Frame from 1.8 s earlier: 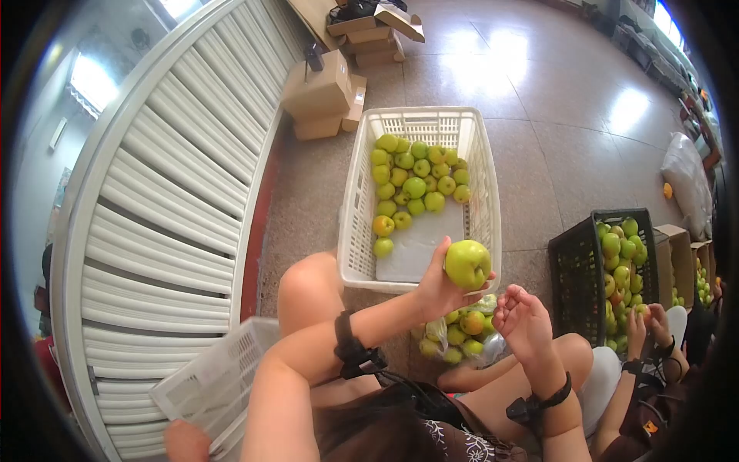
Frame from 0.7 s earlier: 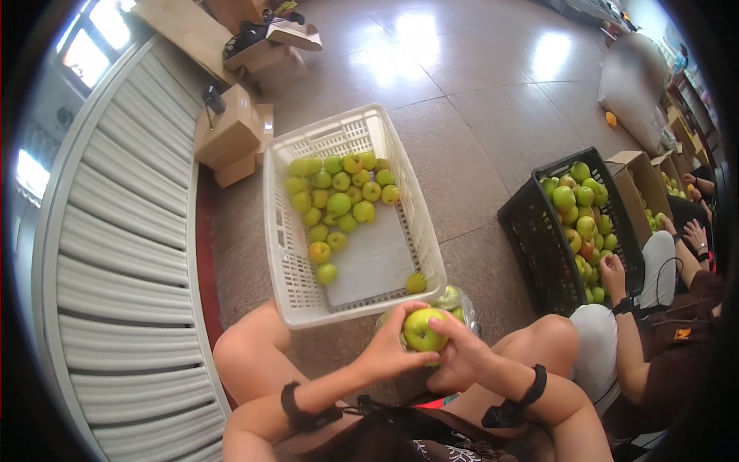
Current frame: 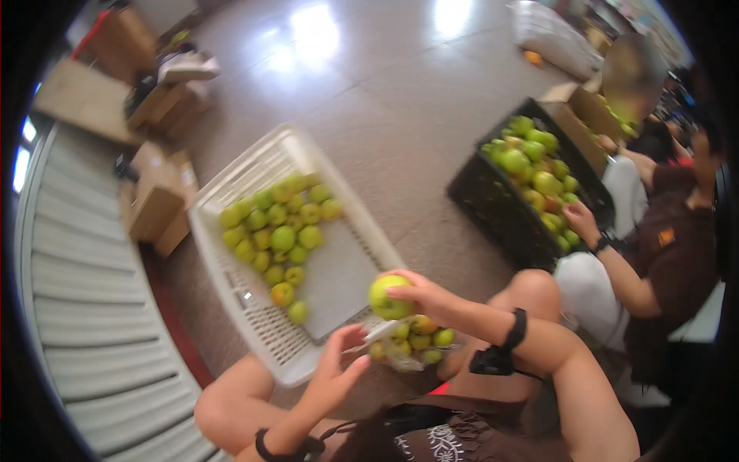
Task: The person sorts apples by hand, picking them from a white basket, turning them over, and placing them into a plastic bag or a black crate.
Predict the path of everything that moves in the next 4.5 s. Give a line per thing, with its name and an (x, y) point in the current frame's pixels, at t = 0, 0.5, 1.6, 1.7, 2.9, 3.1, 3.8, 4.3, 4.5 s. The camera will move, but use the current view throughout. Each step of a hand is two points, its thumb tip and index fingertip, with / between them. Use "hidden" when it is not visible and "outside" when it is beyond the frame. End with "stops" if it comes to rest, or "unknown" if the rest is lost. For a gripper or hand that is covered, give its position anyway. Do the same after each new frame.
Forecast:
yellow-green apple: (391, 297) (384, 290) (447, 252) (449, 255) (570, 194) (548, 180) stops
left hand: (367, 359)/(360, 328) (382, 395)/(377, 390) (409, 408)/(411, 422) (407, 409)/(408, 424) (313, 384)/(298, 354) (317, 354)/(304, 321) (305, 360)/(298, 331) (275, 376)/(270, 348) (289, 398)/(288, 371)
right hand: (387, 292)/(379, 282) (393, 277)/(374, 272) (459, 231)/(436, 243) (462, 236)/(441, 247) (569, 181)/(568, 180) (542, 173)/(558, 171) (489, 151)/(491, 138) (293, 346)/(296, 330) (337, 357)/(338, 334)

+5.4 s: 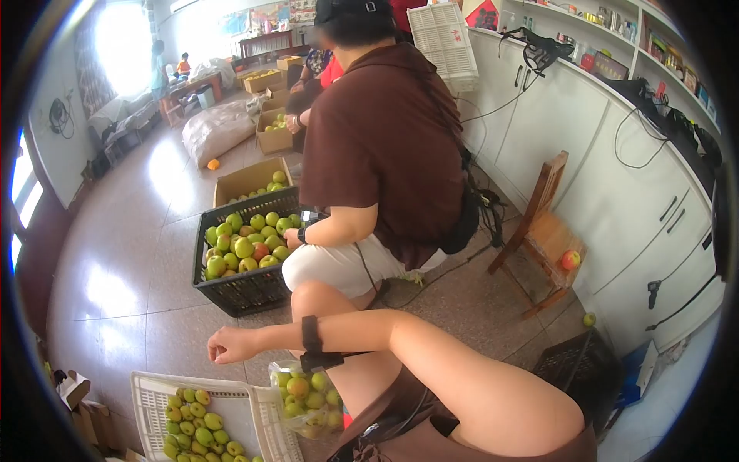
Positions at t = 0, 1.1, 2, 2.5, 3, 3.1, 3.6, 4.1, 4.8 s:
yellow-green apple with orange blush: outside outside hidden hidden (190, 404) (189, 401) (203, 423) stops

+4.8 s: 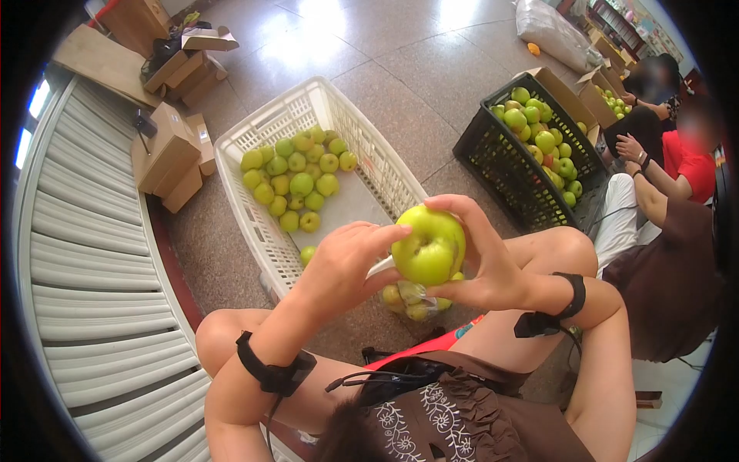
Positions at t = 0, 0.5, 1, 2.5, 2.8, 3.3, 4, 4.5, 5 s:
yellow-green apple with orange blush: (428, 245) (410, 241) (426, 218) hidden hidden hidden hidden hidden hidden
bright green apple: (301, 184) (301, 184) (301, 184) (301, 184) (301, 184) (301, 184) (300, 188) (416, 254) (429, 260)
left hand: (402, 273)/(406, 228) (381, 232)/(388, 223) (387, 245)/(403, 213) (386, 216)/(397, 208) (373, 261)/(380, 246) (323, 318)/(313, 283) (318, 300)/(306, 271) (395, 293)/(380, 214) (431, 296)/(425, 220)
right hand: (432, 287)/(429, 205) (447, 210)/(404, 263) (455, 196)/(427, 200) (562, 164)/(568, 165) (453, 84)/(456, 86) (308, 190)/(291, 176) (299, 200)/(294, 169) (425, 209)/(398, 269) (437, 218)/(412, 269)

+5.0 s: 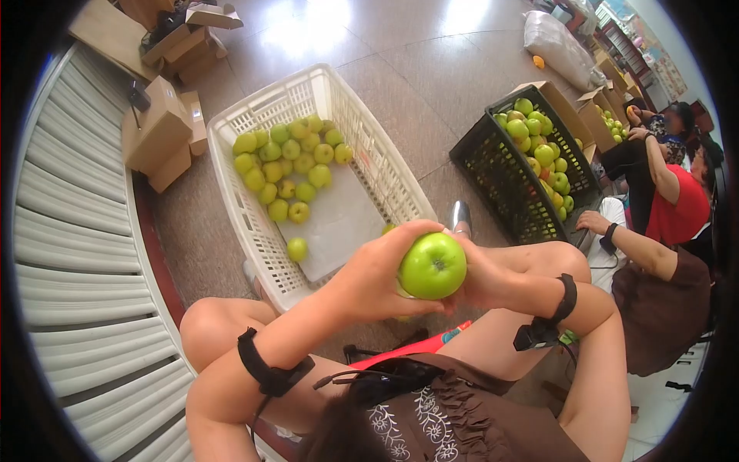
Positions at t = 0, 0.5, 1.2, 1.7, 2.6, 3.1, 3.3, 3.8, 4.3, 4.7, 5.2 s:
bright green apple: (432, 266) (412, 256) (412, 264) (426, 249) (448, 236) (499, 371) (509, 361) (510, 369) (513, 374) (377, 288) (274, 310)
left hand: (436, 304)/(438, 226) (404, 231)/(428, 245) (381, 234)/(422, 313) (387, 229)/(425, 311) (373, 222)/(398, 248) (382, 231)/(392, 243) (386, 232)/(396, 243) (392, 231)/(402, 241) (391, 233)/(400, 243) (353, 227)/(401, 229) (240, 276)/(267, 270)
right hand: (446, 224)/(414, 274) (449, 235)/(420, 224) (429, 252)/(409, 241) (442, 227)/(413, 236) (470, 218)/(421, 247) (535, 307)/(430, 352) (530, 295)/(446, 331) (532, 319)/(433, 360) (482, 309)/(462, 367) (409, 264)/(388, 340) (331, 151)/(332, 142)

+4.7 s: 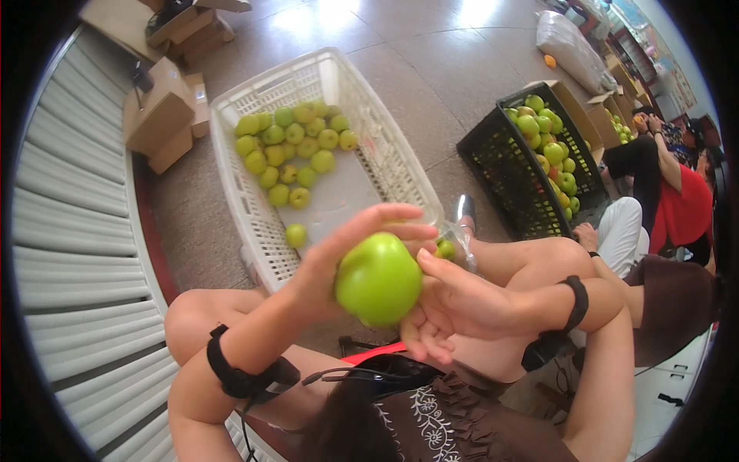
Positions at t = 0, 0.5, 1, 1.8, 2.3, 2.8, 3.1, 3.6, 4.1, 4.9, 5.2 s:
bright green apple: (379, 278) (258, 287) (268, 244) (385, 271) (422, 388) (445, 355) (392, 259) (405, 245) (418, 245) (435, 321) (433, 347)
red and yellow apple: (348, 140) hidden hidden (491, 205) (501, 195) (492, 196) (563, 271) (631, 282) (622, 274) (503, 227) (502, 230)
left hand: (357, 209)/(410, 215) (232, 260)/(261, 254) (254, 231)/(276, 222) (341, 241)/(394, 236) (227, 360)/(400, 300) (290, 351)/(430, 266) (346, 208)/(400, 226) (375, 203)/(414, 220) (385, 218)/(418, 223) (452, 308)/(467, 312) (418, 334)/(458, 336)
right hand: (416, 254)/(389, 336) (336, 136)/(337, 127) (345, 142)/(346, 139) (522, 159)/(451, 209) (534, 176)/(477, 185) (540, 185)/(465, 187) (598, 331)/(511, 224) (612, 370)/(602, 292) (595, 339)/(592, 256) (526, 274)/(482, 188) (530, 282)/(478, 190)

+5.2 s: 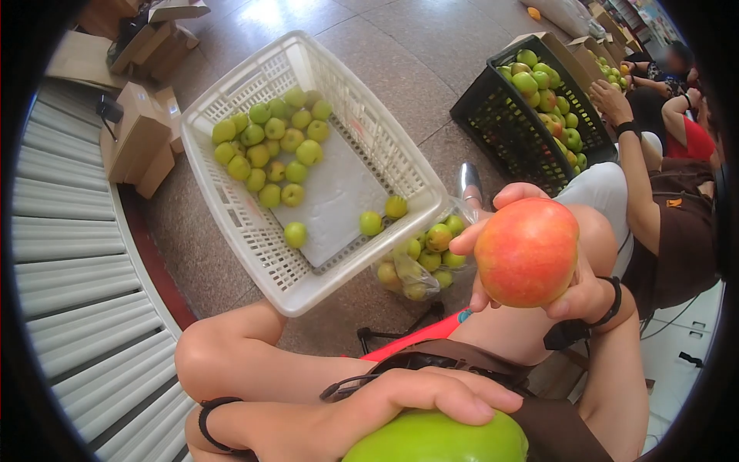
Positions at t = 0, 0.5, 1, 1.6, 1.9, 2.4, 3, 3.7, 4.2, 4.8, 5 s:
bright green apple: (436, 446) (451, 435) (441, 424) (439, 316) (444, 305) (404, 274) (399, 248) (395, 239) (404, 244) (500, 75) (533, 69)
red and yellow apple: (527, 252) (536, 259) (541, 258) (589, 388) (592, 384) (556, 162) (556, 126) (539, 99) (598, 96) (598, 96) hidden
left hand: (415, 447)/(470, 417) (475, 451)/(490, 392) (527, 429)/(436, 320) (480, 376)/(430, 277) (486, 361)/(434, 267) (432, 315)/(394, 242) (410, 259)/(394, 228) (399, 234)/(393, 225) (398, 239)/(407, 222) (353, 269)/(418, 215) (319, 230)/(365, 197)
right hand: (561, 317)/(490, 191) (572, 327)/(500, 199) (585, 329)/(505, 189) (674, 372)/(632, 335) unknown

